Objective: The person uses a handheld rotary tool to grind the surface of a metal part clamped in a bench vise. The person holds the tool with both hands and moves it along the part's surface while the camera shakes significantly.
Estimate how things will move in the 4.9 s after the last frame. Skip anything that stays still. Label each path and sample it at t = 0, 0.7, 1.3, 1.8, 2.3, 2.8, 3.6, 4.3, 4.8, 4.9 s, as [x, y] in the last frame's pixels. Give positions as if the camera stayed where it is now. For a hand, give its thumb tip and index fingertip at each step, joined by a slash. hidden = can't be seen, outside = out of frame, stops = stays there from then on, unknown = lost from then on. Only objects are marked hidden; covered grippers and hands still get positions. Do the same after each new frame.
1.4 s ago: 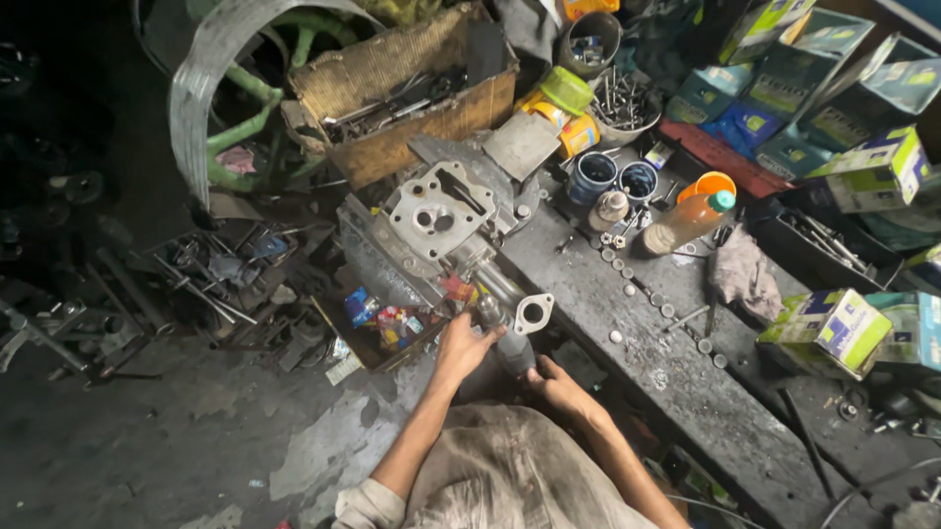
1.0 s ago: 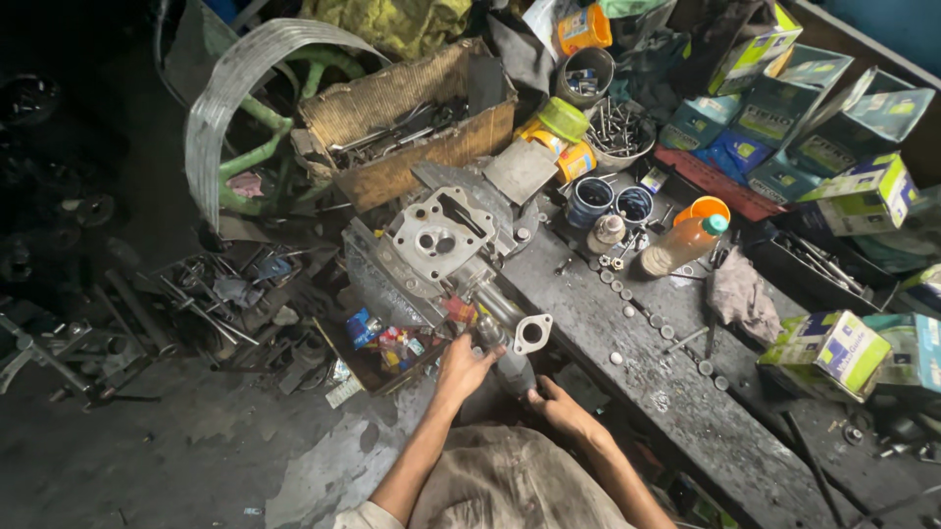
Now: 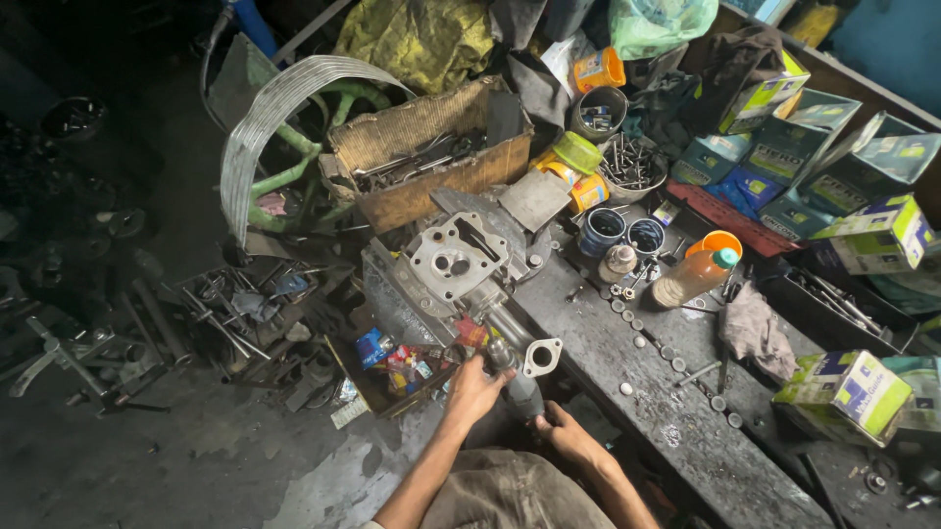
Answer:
left hand: [514, 373]/[490, 365] [513, 372]/[490, 363] [513, 370]/[491, 357] [516, 370]/[494, 360] [515, 373]/[494, 357] [509, 356]/[486, 332] [482, 319]/[490, 314] [479, 317]/[485, 303] [477, 316]/[487, 310] [477, 314]/[489, 312]
right hand: [534, 416]/[531, 408] [535, 415]/[533, 405] [534, 415]/[530, 405] [534, 414]/[530, 401] [536, 420]/[535, 407] [536, 433]/[527, 423] stops

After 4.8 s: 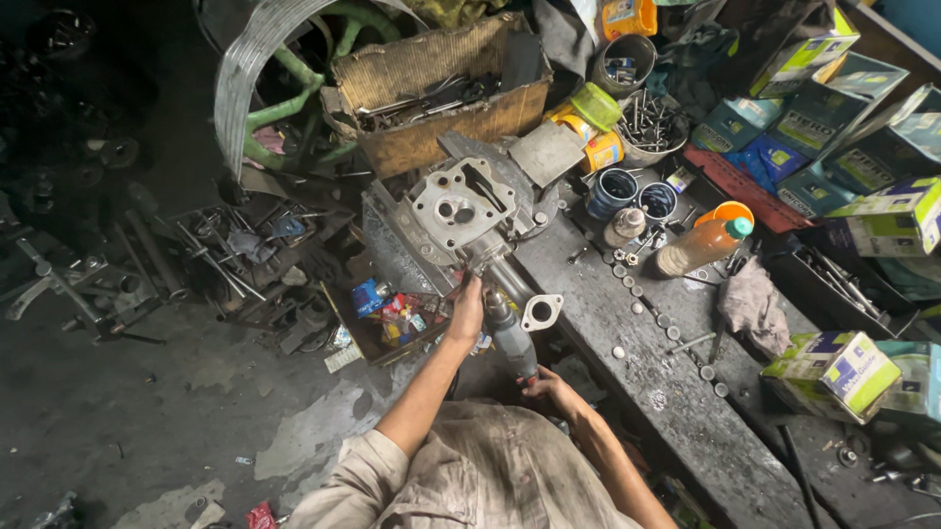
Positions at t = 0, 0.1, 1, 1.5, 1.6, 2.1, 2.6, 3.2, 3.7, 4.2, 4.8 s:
left hand: [477, 269]/[487, 264] [476, 267]/[488, 266] [515, 325]/[512, 305] [518, 328]/[514, 314] [517, 326]/[514, 312] stops
right hand: [525, 389]/[515, 377] [526, 390]/[516, 377] [529, 388]/[519, 376] [509, 380]/[543, 367] [511, 378]/[543, 359] [533, 361]/[523, 373] [529, 365]/[524, 374] [522, 373]/[514, 372] [524, 375]/[516, 367] [526, 376]/[518, 369] [526, 376]/[520, 375]

